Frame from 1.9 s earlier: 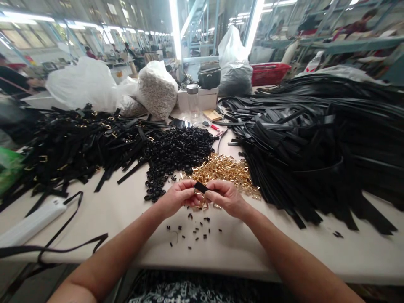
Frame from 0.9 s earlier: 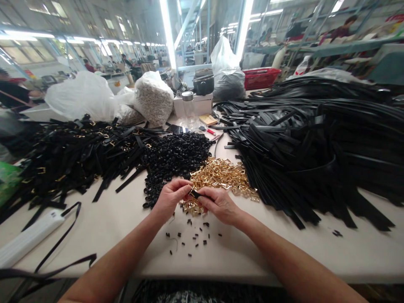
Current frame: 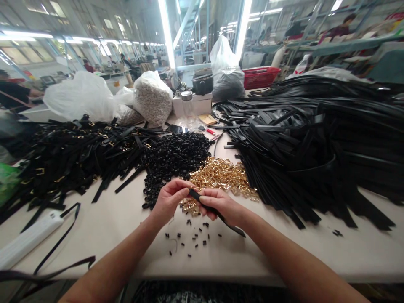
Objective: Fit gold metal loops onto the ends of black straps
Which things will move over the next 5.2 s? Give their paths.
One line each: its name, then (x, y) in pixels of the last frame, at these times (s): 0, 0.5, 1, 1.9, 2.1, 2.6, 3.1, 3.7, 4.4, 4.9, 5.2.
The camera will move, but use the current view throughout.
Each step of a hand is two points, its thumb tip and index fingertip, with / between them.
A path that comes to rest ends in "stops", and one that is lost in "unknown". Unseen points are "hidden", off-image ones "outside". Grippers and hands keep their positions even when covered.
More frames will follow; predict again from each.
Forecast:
black strap: (215, 211) (199, 193) (202, 198) (201, 199) (201, 199) (199, 195) (192, 196) (192, 203) (200, 196) (203, 202) (202, 200)
gold metal loop: (192, 190) (199, 193) (198, 196) (199, 197) (199, 197) (194, 193) (197, 198) (195, 205) (199, 195) (197, 202) (197, 197)
left hand: (189, 191)/(190, 189) (196, 197)/(197, 190) (199, 200)/(195, 194) (198, 203)/(195, 197) (198, 203)/(197, 197) (192, 193)/(191, 190) (198, 202)/(192, 199) (194, 210)/(191, 206) (197, 198)/(193, 196) (198, 203)/(201, 190) (197, 200)/(193, 199)
right hand: (199, 199)/(200, 206) (199, 196)/(203, 205) (200, 199)/(200, 203) (200, 198)/(209, 208) (200, 199)/(210, 209) (202, 197)/(206, 202) (198, 201)/(202, 207) (198, 205)/(199, 212) (200, 198)/(206, 204) (198, 202)/(200, 208) (200, 201)/(205, 208)

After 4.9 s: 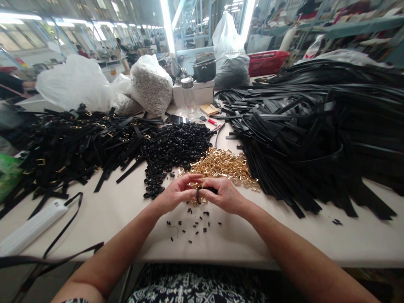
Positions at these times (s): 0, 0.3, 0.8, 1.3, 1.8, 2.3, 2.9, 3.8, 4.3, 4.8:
black strap: (205, 192) (203, 190) (201, 174) (207, 165) (192, 168) (180, 176) (192, 164) (193, 165) (192, 171) (194, 174)
left hand: (199, 193)/(202, 180) (198, 189)/(194, 188) (193, 181)/(192, 182) (203, 188)/(202, 191) (196, 186)/(197, 178) (196, 191)/(199, 187) (173, 173)/(175, 171) (194, 179)/(195, 177) (194, 179)/(193, 179) (196, 185)/(194, 181)
right hand: (200, 192)/(202, 197) (202, 191)/(207, 197) (206, 181)/(206, 178) (198, 186)/(192, 180) (198, 189)/(196, 195) (195, 193)/(198, 204) (203, 181)/(203, 191) (200, 183)/(199, 192) (200, 188)/(200, 196) (201, 189)/(206, 198)

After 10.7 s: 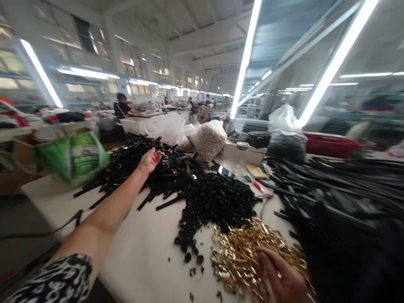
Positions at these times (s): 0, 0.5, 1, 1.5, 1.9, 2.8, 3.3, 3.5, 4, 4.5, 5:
black strap: hidden hidden hidden (247, 267) (248, 272) (245, 270) (253, 272) (253, 276) (259, 265) (251, 277) (250, 267)
left hand: (158, 151)/(159, 152) (218, 221)/(217, 210) (226, 239)/(225, 231) (240, 259)/(237, 242) (237, 254)/(234, 239) (236, 258)/(237, 251) (238, 258)/(232, 254) (240, 263)/(236, 258) (241, 279)/(238, 285) (244, 267)/(237, 275) (214, 248)/(212, 250)
right hand: (264, 260)/(259, 253) (329, 263)/(328, 259) (332, 270)/(332, 275) (253, 264)/(250, 267) (244, 277)/(244, 269) (258, 277)/(247, 265) (245, 272)/(246, 266) (246, 273)/(248, 277) (257, 267)/(258, 272) (243, 275)/(241, 265) (250, 268)/(250, 272)

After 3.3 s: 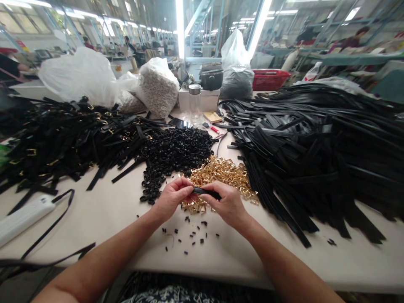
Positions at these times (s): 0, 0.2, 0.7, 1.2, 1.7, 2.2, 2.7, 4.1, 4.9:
black strap: (207, 193) (208, 195) (212, 186) (206, 196) (205, 191) (208, 195) stops
left hand: (194, 188)/(191, 188) (196, 191)/(194, 189) (196, 202)/(196, 206) (199, 192)/(195, 200) (173, 190)/(173, 192) (166, 204)/(167, 205) (196, 186)/(193, 182) (200, 191)/(199, 187) (203, 191)/(197, 193)
right hand: (202, 195)/(202, 191) (202, 196)/(204, 197) (210, 188)/(211, 191) (199, 198)/(198, 192) (205, 191)/(207, 193) (203, 194)/(204, 196) (205, 191)/(206, 193) (203, 191)/(206, 194) (203, 193)/(201, 186)

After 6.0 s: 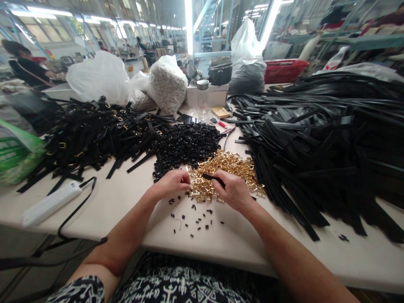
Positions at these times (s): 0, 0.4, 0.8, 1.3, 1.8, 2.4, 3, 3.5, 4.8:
gold metal loop: hidden (194, 174) (197, 173) (196, 173) (193, 173) (197, 179) (205, 177) (200, 176) (208, 179)
left hand: (189, 187)/(189, 188) (194, 174)/(194, 172) (195, 171)/(193, 169) (195, 170)/(195, 172) (192, 169)/(190, 171) (197, 170)/(194, 174) (204, 178)/(204, 178) (200, 174)/(199, 175) (207, 181)/(205, 179)
right hand: (214, 180)/(213, 181) (214, 180)/(213, 182) (213, 181)/(212, 183) (211, 183)/(210, 186) (212, 181)/(213, 184) (208, 185)/(208, 189) (210, 181)/(210, 186) (212, 186)/(213, 193) (209, 182)/(217, 192)

